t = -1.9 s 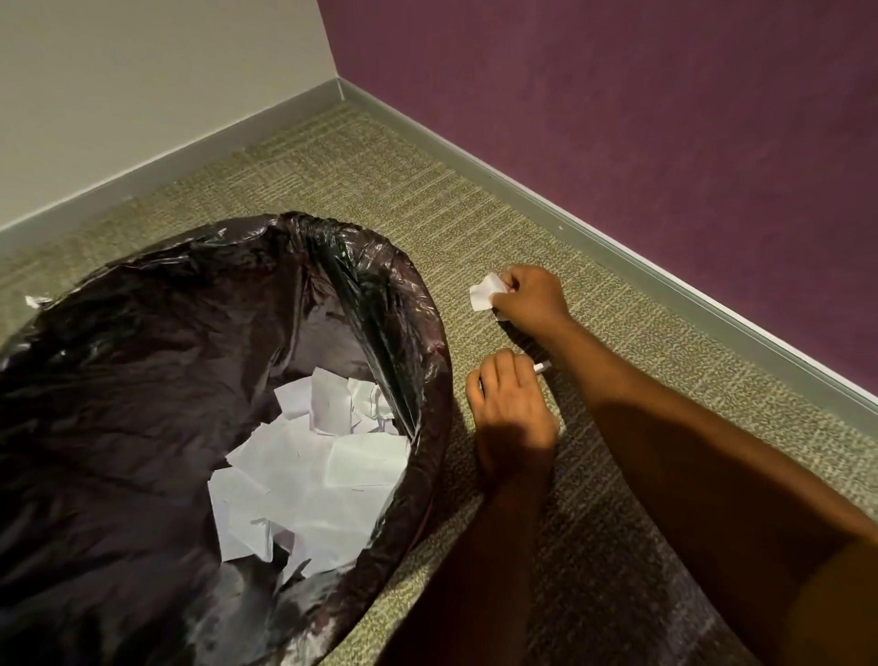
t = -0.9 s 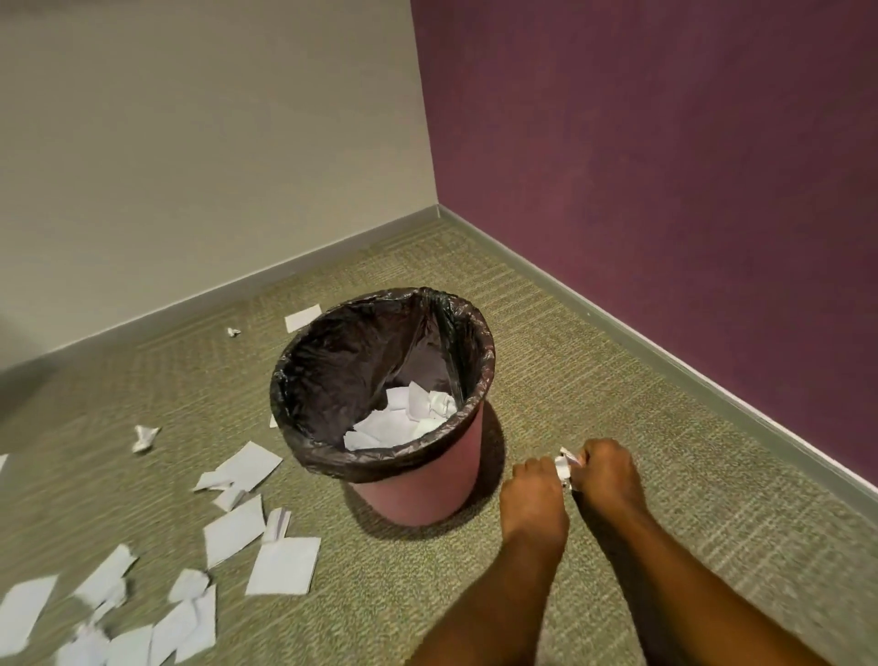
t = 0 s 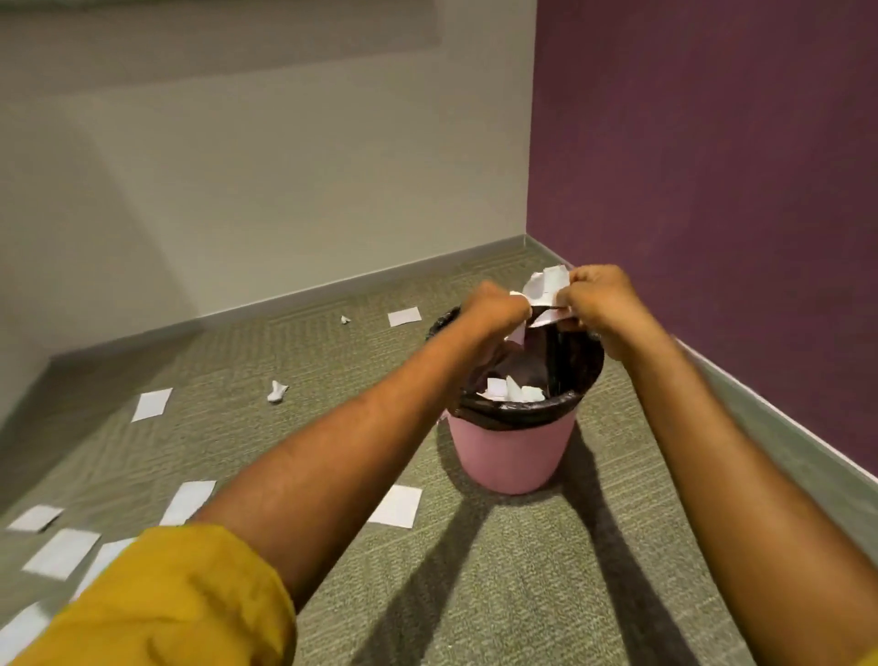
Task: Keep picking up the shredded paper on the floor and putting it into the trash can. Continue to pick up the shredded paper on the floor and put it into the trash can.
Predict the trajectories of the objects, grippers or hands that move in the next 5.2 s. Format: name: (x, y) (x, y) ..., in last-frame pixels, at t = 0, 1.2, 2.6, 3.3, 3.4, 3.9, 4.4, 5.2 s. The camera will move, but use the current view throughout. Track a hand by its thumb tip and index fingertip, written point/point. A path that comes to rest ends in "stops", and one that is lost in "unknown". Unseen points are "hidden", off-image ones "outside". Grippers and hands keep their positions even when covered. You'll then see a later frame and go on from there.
bunch of white paper scraps: (240, 540) (240, 540) (243, 534) (208, 534) (216, 535) (277, 558) (275, 557) (284, 452)
bunch of white paper pieces: (314, 535) (314, 535) (314, 535) (306, 540) (304, 541) (321, 542) (311, 547) (322, 451)
left hand: (520, 316)/(518, 314) (268, 342)/(275, 343) (248, 545)/(250, 505) (201, 533)/(212, 505) (213, 529)/(223, 506) (279, 564)/(281, 525) (274, 566)/(267, 552) (282, 445)/(300, 433)
right hand: (560, 309)/(549, 301) (340, 339)/(333, 344) (301, 519)/(293, 497) (306, 547)/(297, 518) (308, 541)/(300, 521) (314, 548)/(322, 528) (308, 553)/(306, 530) (300, 443)/(302, 429)

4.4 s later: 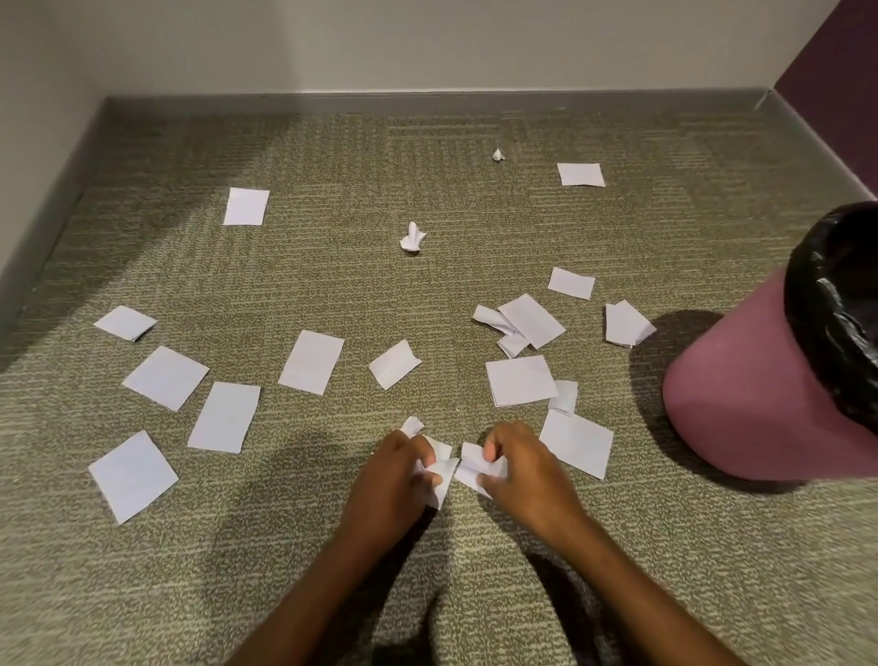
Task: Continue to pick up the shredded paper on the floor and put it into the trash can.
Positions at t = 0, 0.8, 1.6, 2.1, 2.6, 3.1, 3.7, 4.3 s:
bunch of white paper scraps: (436, 468) (596, 388) outside hidden hidden hidden hidden hidden
bunch of white paper pieces: (480, 468) (609, 405) outside outside hidden hidden hidden hidden
angular white paper scrap: (429, 459) (429, 459) (429, 459) (429, 459) (429, 459) (438, 456) (450, 453) (416, 354)
large white paper piece: (578, 442) (578, 442) (578, 442) (578, 442) (578, 442) (578, 442) (560, 440) (576, 420)
creased white paper scrap: (395, 364) (395, 364) (395, 364) (395, 364) (395, 364) (395, 364) (395, 364) (416, 354)
left hand: (434, 477)/(430, 462) (552, 379)/(562, 359) outside outside (566, 359)/(558, 356) (451, 487)/(466, 446) (439, 476)/(453, 438) (442, 386)/(411, 341)
right hand: (481, 478)/(491, 457) (602, 394)/(583, 360) outside outside outside (614, 415)/(615, 404) (550, 459)/(581, 412) (570, 438)/(582, 424)

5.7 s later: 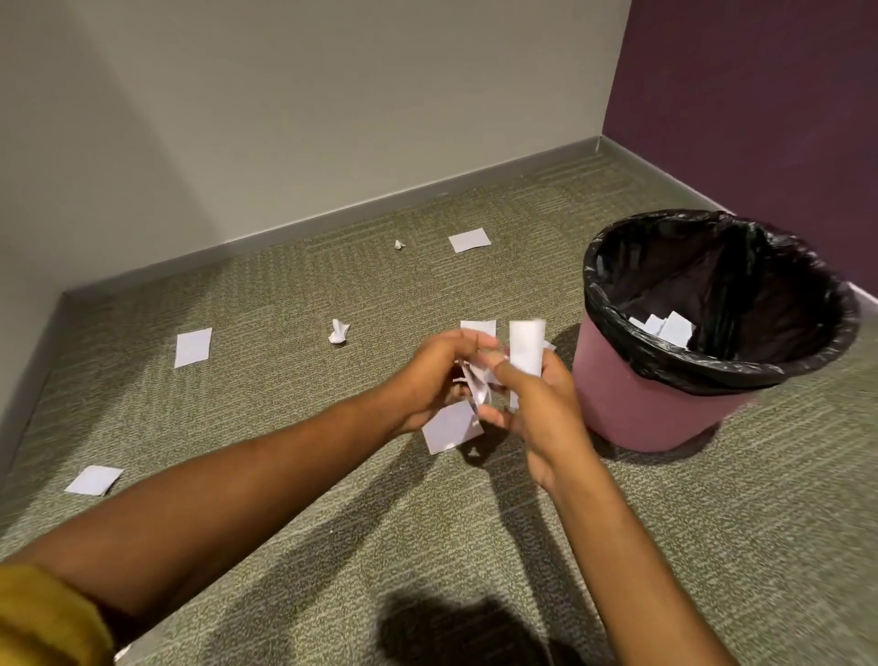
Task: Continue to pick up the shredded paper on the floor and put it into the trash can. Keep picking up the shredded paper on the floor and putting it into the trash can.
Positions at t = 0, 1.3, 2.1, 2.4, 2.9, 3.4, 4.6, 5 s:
white paper rectangle: (451, 427) (451, 427) (451, 427) (442, 421) (466, 412) (455, 385) (482, 452) (493, 451)
folded white paper strip: (416, 379) (416, 379) (421, 379) (420, 381) (417, 360) hidden (455, 402) (462, 412)
white paper rectangle: (451, 370) (451, 370) (451, 370) (451, 370) (451, 370) (451, 370) (501, 417) (519, 418)
left hand: (481, 367)/(497, 352) (576, 187)/(590, 213) (413, 391)/(410, 365) (418, 403)/(414, 377) (408, 369)/(404, 372) (441, 404)/(429, 389) (439, 400)/(438, 385) (450, 422)/(447, 416)
right hand: (489, 358)/(503, 342) (734, 224)/(664, 244) (449, 425)/(468, 415) (428, 437)/(473, 405) (478, 411)/(486, 405) (471, 375)/(466, 368) (489, 449)/(494, 442) (498, 450)/(505, 438)

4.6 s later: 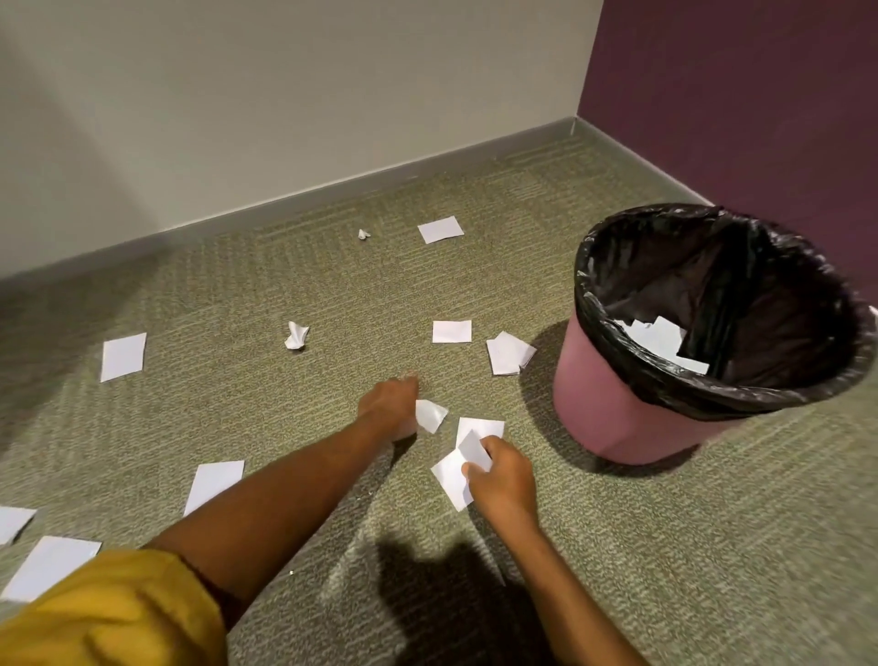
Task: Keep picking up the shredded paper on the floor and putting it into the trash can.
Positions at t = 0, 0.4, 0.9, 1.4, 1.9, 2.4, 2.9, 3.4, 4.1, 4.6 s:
white paper rectangle: (461, 471) (474, 473) (511, 376) (716, 300) hidden hidden hidden hidden hidden hidden
folded white paper strip: (429, 415) (440, 431) (502, 302) hidden hidden hidden hidden hidden hidden hidden
white paper rectangle: (480, 431) (501, 435) (566, 314) (698, 241) hidden hidden hidden hidden hidden hidden
small white paper rectangle: (451, 331) (451, 331) (451, 331) (451, 331) (451, 331) (451, 331) (451, 331) (449, 338) (447, 351) (477, 282)
folded pentagon-shaped white paper: (509, 353) (509, 353) (509, 353) (509, 353) (509, 353) (509, 353) (509, 353) (492, 348) (473, 381) (485, 311)
left hand: (412, 413)/(410, 395) (424, 439)/(421, 432) (502, 337)/(516, 319) (639, 295)/(658, 286) (612, 273)/(616, 259) (469, 297)/(480, 290) (462, 351)/(446, 323) (432, 343)/(433, 342) (437, 357)/(432, 361) (448, 324)/(465, 323)
right hand: (468, 467)/(473, 459) (479, 471)/(486, 457) (511, 353)/(524, 341) (723, 300)/(709, 277) (734, 288)/(733, 285) (572, 322)/(572, 304) (521, 364)/(519, 354) (475, 365)/(499, 337) (464, 393)/(471, 382) (463, 331)/(474, 311)

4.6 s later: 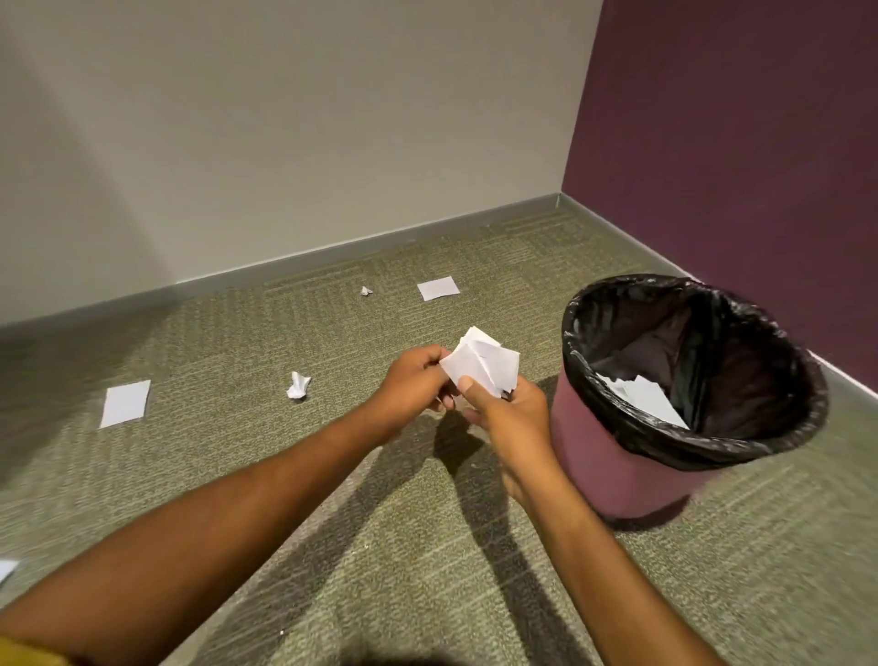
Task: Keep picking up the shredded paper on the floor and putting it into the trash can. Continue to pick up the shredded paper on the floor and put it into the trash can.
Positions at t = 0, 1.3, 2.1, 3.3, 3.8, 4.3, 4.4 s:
white paper rectangle: (438, 288) (438, 288) (438, 288) (438, 288) (438, 288) (420, 284) (418, 284)
left hand: (448, 377)/(464, 376) (503, 274)/(511, 292) (339, 390)/(314, 369) (337, 388)/(305, 369) stops
right hand: (463, 383)/(472, 365) (609, 307)/(641, 283) (406, 516)/(396, 489) (357, 307)/(356, 293) (409, 283)/(415, 281) (412, 294)/(436, 276) (412, 293)/(435, 277)

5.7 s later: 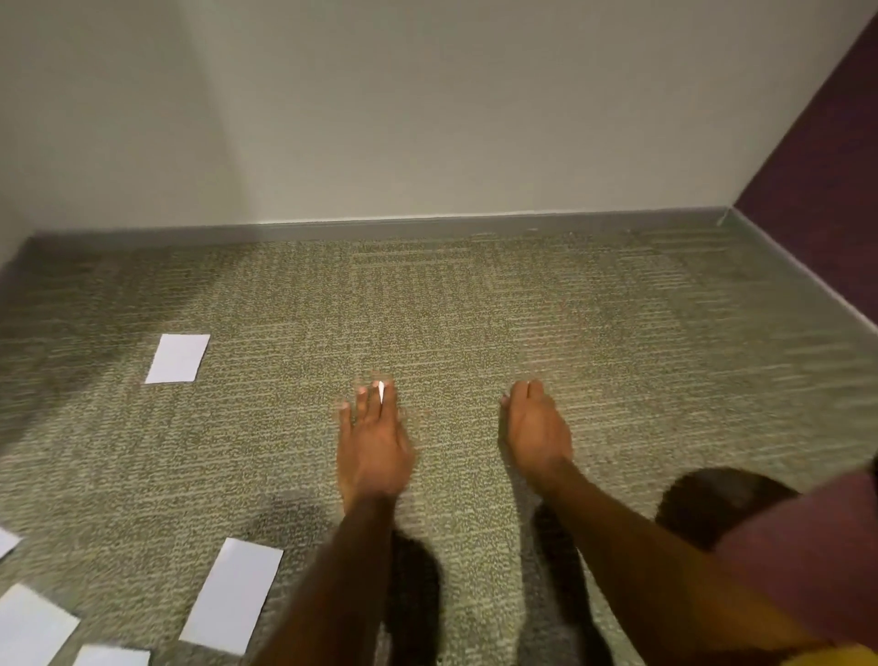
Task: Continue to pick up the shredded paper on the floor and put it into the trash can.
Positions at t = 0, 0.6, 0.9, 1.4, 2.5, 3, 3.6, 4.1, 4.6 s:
crumpled white paper: (381, 390) (552, 472) (714, 438) outside hidden hidden hidden hidden hidden
white paper rectangle: hidden (602, 546) (829, 501) outside hidden hidden hidden hidden hidden
white paper rectangle: (232, 595) (232, 595) (232, 595) (232, 595) (232, 595) (232, 595) (232, 595) (211, 602) (179, 629)
white paper rectangle: (112, 656) (112, 656) (112, 656) (112, 656) (112, 656) (112, 656) (112, 656) outside outside
left hand: (398, 419)/(384, 378) (558, 467)/(574, 479) (697, 426)/(756, 471) outside (809, 400)/(787, 450) (160, 533)/(161, 546) outside/(128, 599) outside/(117, 620) outside
right hand: (516, 408)/(520, 397) (598, 462)/(578, 492) (739, 407)/(679, 439) outside outside (475, 587)/(464, 585) (244, 652)/(246, 553) (191, 657)/(217, 560) outside/(172, 629)

